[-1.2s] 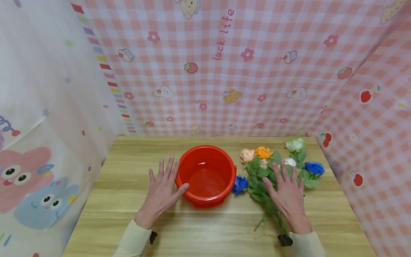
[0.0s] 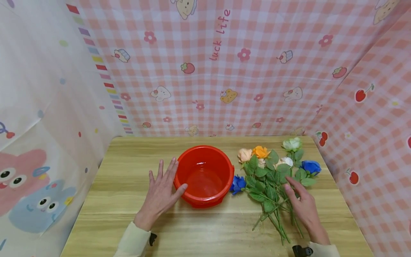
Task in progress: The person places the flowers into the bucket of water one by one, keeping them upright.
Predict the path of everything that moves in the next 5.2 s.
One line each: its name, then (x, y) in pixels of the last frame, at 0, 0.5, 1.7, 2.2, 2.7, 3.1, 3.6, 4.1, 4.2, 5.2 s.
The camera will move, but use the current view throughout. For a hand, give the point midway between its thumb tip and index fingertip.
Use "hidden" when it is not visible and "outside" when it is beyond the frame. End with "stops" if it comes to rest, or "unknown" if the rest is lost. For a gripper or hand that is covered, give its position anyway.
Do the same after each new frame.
blue rose: (310, 168) (310, 168) (309, 168) (314, 171) (328, 164) (336, 154) (342, 142) (339, 131) (336, 128) (308, 110)
right hand: (282, 179) (292, 183) (291, 190) (288, 189) (293, 185) (298, 180) (300, 174) (296, 168) (294, 167) (269, 158)

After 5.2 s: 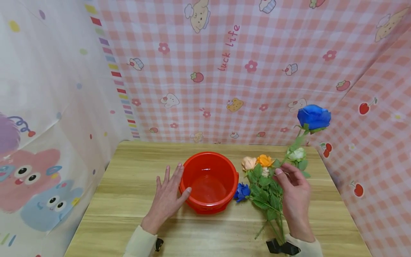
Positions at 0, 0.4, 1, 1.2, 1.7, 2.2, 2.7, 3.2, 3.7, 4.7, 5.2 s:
blue rose: (313, 119) (303, 111) (278, 103) (266, 104) (242, 110) (222, 121) (208, 123) (200, 124) (196, 124) (193, 130) (185, 134)
right hand: (274, 165) (264, 160) (245, 156) (237, 156) (221, 158) (209, 163) (203, 164) (198, 164) (197, 164) (196, 167) (200, 163)

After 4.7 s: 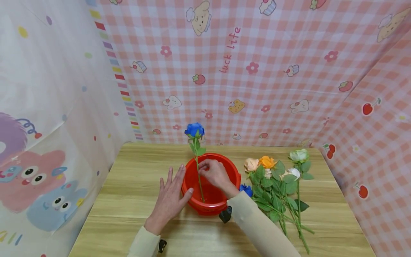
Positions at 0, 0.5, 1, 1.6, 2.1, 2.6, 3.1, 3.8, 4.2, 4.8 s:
blue rose: (195, 131) (187, 135) stops
right hand: (198, 168) (202, 164) (216, 167) (241, 174) (264, 175) (280, 178) (291, 180) (296, 183) (295, 187) (294, 190)

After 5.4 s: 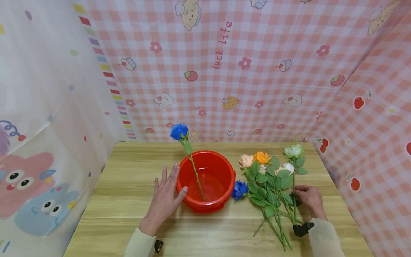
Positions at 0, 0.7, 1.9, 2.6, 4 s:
pale green rose: (293, 152) (302, 138) (312, 120) (310, 113) (285, 95)
right hand: (289, 187) (295, 181) (294, 168) (287, 164) (261, 155)

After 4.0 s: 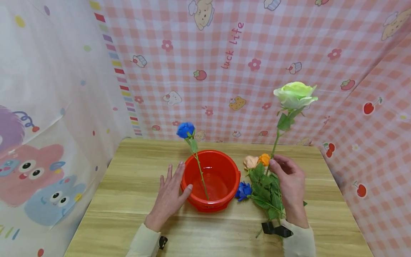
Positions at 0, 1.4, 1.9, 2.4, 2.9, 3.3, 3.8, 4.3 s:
pale green rose: (295, 98) (253, 85) (229, 102) (221, 114) (207, 114) (203, 115) (198, 119) (196, 122)
right hand: (268, 157) (233, 149) (223, 156) (216, 161) (210, 163) (206, 164) (204, 166) (203, 168)

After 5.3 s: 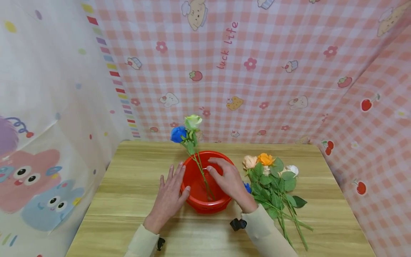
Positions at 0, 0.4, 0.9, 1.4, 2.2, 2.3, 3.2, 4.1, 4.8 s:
right hand: (206, 163) (217, 163) (236, 168) (255, 174) (277, 183) (279, 184) (286, 195) (286, 201) (287, 204)

